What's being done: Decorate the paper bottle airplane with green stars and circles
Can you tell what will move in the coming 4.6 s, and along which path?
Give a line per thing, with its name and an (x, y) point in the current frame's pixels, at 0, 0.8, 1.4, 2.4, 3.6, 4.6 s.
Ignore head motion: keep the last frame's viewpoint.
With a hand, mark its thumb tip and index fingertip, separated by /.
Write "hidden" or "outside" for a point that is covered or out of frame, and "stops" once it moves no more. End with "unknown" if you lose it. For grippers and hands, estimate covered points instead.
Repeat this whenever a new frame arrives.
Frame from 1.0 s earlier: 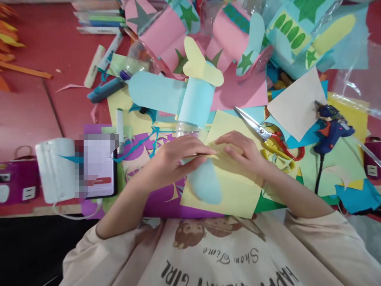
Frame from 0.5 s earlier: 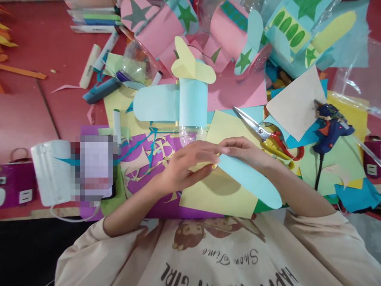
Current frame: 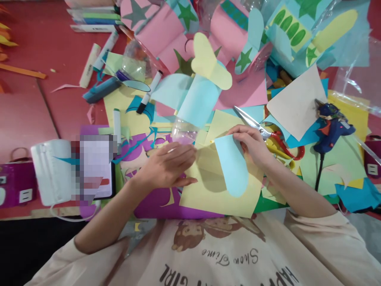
light blue paper wing: (232, 164) (220, 161) (217, 157) (217, 157) (213, 152) (215, 154)
dark blue hot glue gun: (331, 128) (331, 128) (331, 128) hidden (260, 148) (238, 157)
left hand: (198, 179)/(199, 160) (227, 148)/(221, 152) (220, 144)/(218, 153) (220, 144)/(221, 150) (208, 140)/(218, 129) (204, 143)/(220, 127)
right hand: (233, 135)/(227, 140) (231, 139)/(228, 137) (320, 127)/(321, 128) unknown

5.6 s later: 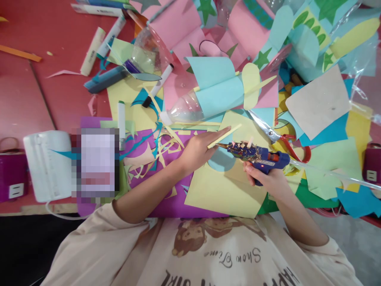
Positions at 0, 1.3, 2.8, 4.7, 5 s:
dark blue hot glue gun: (261, 157) (271, 151) (281, 147) (347, 138) (347, 139)
left hand: (211, 144)/(229, 128) (216, 141)/(230, 128) (216, 142)/(230, 129) (225, 141)/(220, 149) (226, 140)/(219, 150)
right hand: (243, 166)/(249, 173) (252, 160)/(255, 166) (259, 156)/(265, 162) (343, 140)/(346, 159) (327, 144)/(314, 149)

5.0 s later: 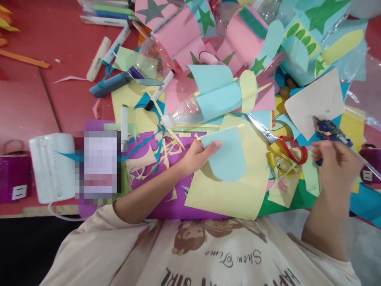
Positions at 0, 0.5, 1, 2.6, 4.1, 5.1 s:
light blue paper wing: (226, 155) (228, 150) (257, 143) (271, 139) (262, 133) (262, 132)
plastic bottle airplane with blue body and yellow tail: (214, 102) (214, 102) (214, 101) (218, 133) stops
left hand: (225, 141)/(219, 151) (230, 152)/(215, 159) (193, 101)/(184, 90) (200, 134)/(201, 128) (197, 136)/(194, 132) (199, 135)/(195, 132)
right hand: (322, 144)/(310, 149) (235, 144)/(234, 145) (259, 134)/(262, 129) (258, 130)/(258, 137) (243, 120)/(247, 126) (243, 121)/(246, 127)

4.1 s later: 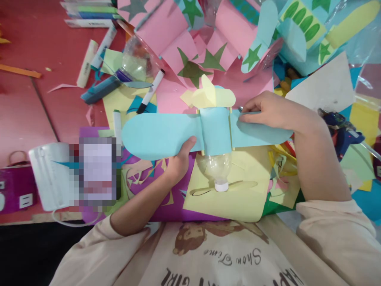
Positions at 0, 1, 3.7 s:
light blue paper wing: (261, 131) (260, 130) (270, 122)
left hand: (192, 138)/(189, 133) (193, 137)/(191, 134) (201, 136)/(199, 157)
right hand: (239, 118)/(244, 124) (239, 119)/(243, 125) (237, 139)/(242, 153)

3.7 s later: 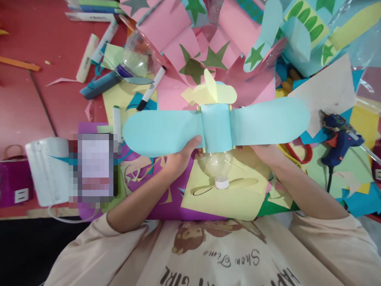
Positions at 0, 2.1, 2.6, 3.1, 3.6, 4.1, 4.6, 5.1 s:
light blue paper wing: (271, 122) hidden (271, 122) (267, 115) (223, 69) (225, 54) (216, 35) (216, 35)
plastic bottle airplane with blue body and yellow tail: (216, 130) (217, 132) (217, 131) (214, 125) (191, 95) (206, 93) (217, 86) (217, 86)
left hand: (202, 135)/(198, 156) (205, 136)/(198, 156) (206, 136)/(198, 156) (193, 129)/(193, 139) (172, 120)/(185, 123) (206, 143)/(219, 134) (196, 212)/(223, 213) (170, 116)/(196, 106)

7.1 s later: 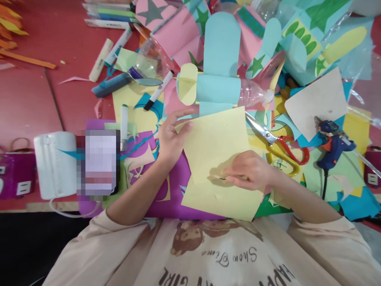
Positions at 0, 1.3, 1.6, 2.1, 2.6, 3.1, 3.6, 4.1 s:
smaller pale yellow paper sheet: (217, 147) (226, 164) (228, 164) (225, 160) stops
left hand: (192, 122)/(191, 113) (222, 184)/(228, 175) (221, 179)/(229, 165) (222, 171)/(222, 149) (221, 170)/(222, 145) (222, 170)/(221, 145) (221, 169)/(220, 143) (219, 167)/(221, 144)
right hand: (227, 177)/(225, 177) (244, 165)/(236, 157) (240, 167)/(234, 155) (233, 162)/(229, 147) (231, 163)/(228, 146) (231, 163)/(227, 146) (230, 163)/(228, 145) (226, 157)/(224, 148)

